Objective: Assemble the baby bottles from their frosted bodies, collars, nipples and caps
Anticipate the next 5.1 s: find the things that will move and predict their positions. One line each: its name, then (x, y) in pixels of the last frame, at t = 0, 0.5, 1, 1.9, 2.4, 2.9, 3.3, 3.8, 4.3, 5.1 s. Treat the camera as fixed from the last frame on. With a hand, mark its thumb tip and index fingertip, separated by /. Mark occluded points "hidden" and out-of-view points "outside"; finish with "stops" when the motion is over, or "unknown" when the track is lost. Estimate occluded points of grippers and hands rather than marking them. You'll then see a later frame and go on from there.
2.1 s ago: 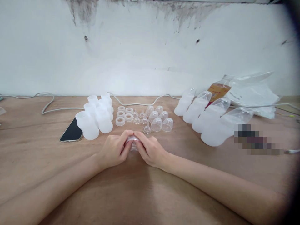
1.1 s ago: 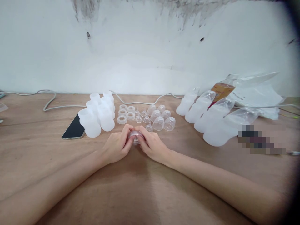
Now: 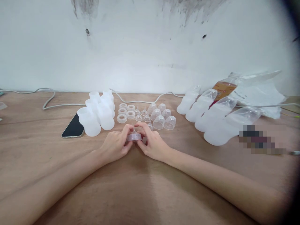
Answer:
clear collar with nipple: (135, 136) (136, 130) (135, 133) (135, 134) (134, 131) (136, 129) (145, 131) (148, 132) (146, 137) (147, 141)
frosted bottle body: (90, 122) (90, 122) (90, 122) (90, 122) (90, 122) (88, 122) (121, 134) (125, 137) (125, 139) (126, 139)
left hand: (130, 140)/(132, 133) (133, 130)/(131, 129) (132, 132)/(131, 133) (133, 136)/(132, 135) (133, 139)/(132, 130) (95, 127)/(83, 122) (124, 142)/(121, 130) (126, 143)/(128, 127) (126, 147)/(128, 131) (118, 137)/(121, 126)
right hand: (140, 141)/(133, 128) (136, 131)/(134, 123) (136, 132)/(132, 130) (138, 137)/(131, 131) (135, 134)/(137, 117) (137, 136)/(136, 128) (148, 132)/(147, 127) (148, 140)/(147, 123) (146, 147)/(143, 131) (144, 149)/(140, 134)

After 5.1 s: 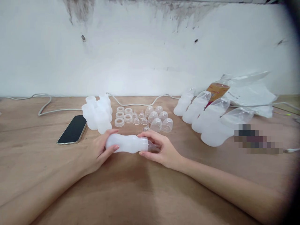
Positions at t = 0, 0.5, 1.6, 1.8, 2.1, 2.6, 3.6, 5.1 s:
clear collar with nipple: (144, 145) (145, 141) (144, 142) (143, 140) (139, 134) (129, 121) (138, 131) (195, 78)
frosted bottle body: (123, 144) (125, 141) (124, 143) (122, 142) (120, 141) (114, 134) (120, 141) (176, 89)
clear dome cap: (167, 125) (167, 125) (167, 125) (167, 125) (167, 124) (149, 121) (148, 126) (206, 69)
left hand: (115, 142)/(118, 130) (117, 146)/(119, 129) (117, 149)/(121, 138) (119, 150)/(117, 136) (119, 148)/(118, 135) (113, 139)/(114, 128) (119, 147)/(121, 132) (120, 144)/(122, 133)
right hand: (141, 154)/(138, 138) (141, 152)/(138, 136) (140, 148)/(137, 137) (151, 131)/(146, 124) (167, 126)/(173, 123) (153, 122)/(148, 117) (149, 133)/(145, 120) (193, 81)/(199, 64)

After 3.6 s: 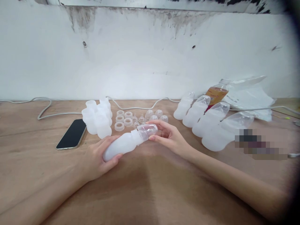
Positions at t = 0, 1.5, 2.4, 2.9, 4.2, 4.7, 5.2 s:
clear collar with nipple: (138, 136) (194, 83) hidden hidden hidden hidden hidden
frosted bottle body: (120, 146) (175, 94) (178, 114) stops
clear dome cap: (148, 131) (206, 74) (188, 99) (185, 101) stops
clear collar ring: (119, 126) (119, 126) (119, 126) (119, 126) (119, 126) (120, 129) (129, 147)
clear silicone nipple: (147, 133) (147, 133) (147, 133) (147, 133) (147, 133) (146, 134) (142, 141)
left hand: (119, 152)/(121, 137) (120, 149)/(122, 138) (119, 147)/(122, 144) (127, 174)/(135, 146) (132, 149)/(129, 130) (128, 140)/(128, 125) (132, 152)/(132, 141)
right hand: (150, 138)/(146, 125) (192, 86)/(197, 70) (182, 101)/(186, 93) (141, 175)/(130, 141) (147, 144)/(142, 131) (150, 140)/(143, 129) (146, 141)/(141, 135)

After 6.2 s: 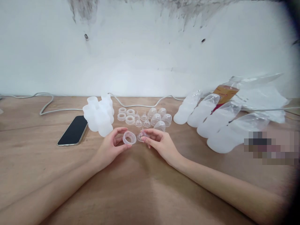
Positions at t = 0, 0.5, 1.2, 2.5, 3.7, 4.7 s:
clear collar ring: (129, 138) (132, 143) (131, 144) (132, 151) stops
clear silicone nipple: (142, 136) (142, 139) (132, 144) (132, 144) (133, 145) (133, 148)
left hand: (131, 145)/(127, 131) (135, 149)/(130, 140) (134, 152)/(130, 142) (128, 151)/(130, 149) (127, 152)/(131, 149) (131, 146)/(129, 148)
right hand: (142, 138)/(141, 133) (143, 144)/(140, 133) (142, 155)/(129, 150) (140, 153)/(136, 149) (137, 153)/(134, 147) (137, 148)/(137, 149)

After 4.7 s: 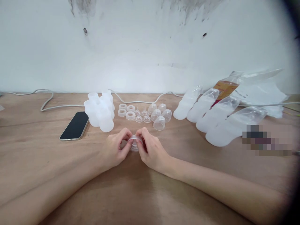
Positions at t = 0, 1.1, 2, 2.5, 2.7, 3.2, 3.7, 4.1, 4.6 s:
clear collar ring: (134, 143) (134, 141) (134, 142) (135, 144) (134, 145) (135, 144) (134, 141) (134, 135) (134, 137)
clear silicone nipple: (135, 141) (134, 139) (134, 138) (136, 138) (135, 138) (135, 138) (133, 136) (137, 130) (138, 133)
left hand: (132, 140)/(131, 141) (132, 140)/(131, 139) (128, 143)/(132, 141) (129, 143)/(132, 142) (129, 144)/(132, 142) (128, 143)/(131, 142) (129, 142)/(131, 140) (122, 134)/(120, 118) (110, 118)/(106, 104)
right hand: (138, 141)/(138, 142) (138, 139)/(136, 138) (140, 145)/(133, 138) (140, 146)/(134, 134) (140, 146)/(133, 135) (140, 144)/(133, 136) (139, 144)/(134, 136) (137, 137)/(137, 122) (136, 144)/(135, 131)

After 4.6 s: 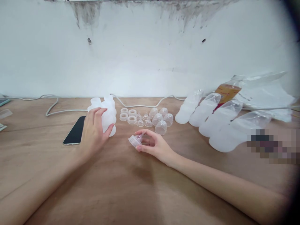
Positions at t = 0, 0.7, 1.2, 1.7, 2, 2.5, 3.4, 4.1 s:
clear collar ring: (135, 142) (142, 132) (144, 133) (142, 139) (142, 140) (143, 141) (142, 138) (141, 139)
clear silicone nipple: (138, 138) (145, 130) (148, 131) (148, 139) stops
frosted bottle body: (108, 122) (123, 135) (126, 138) (125, 142) stops
left hand: (112, 123)/(107, 110) (128, 143)/(127, 125) (128, 145)/(125, 133) (128, 148)/(128, 133) (128, 146)/(130, 137) (126, 144)/(132, 137) (127, 145)/(129, 133) (129, 145)/(129, 133)
right hand: (136, 149)/(135, 135) (145, 132)/(145, 129) (145, 136)/(144, 125) (141, 148)/(138, 134) (143, 149)/(138, 137) (142, 140)/(140, 136) (146, 138)/(143, 127) (141, 147)/(138, 132)

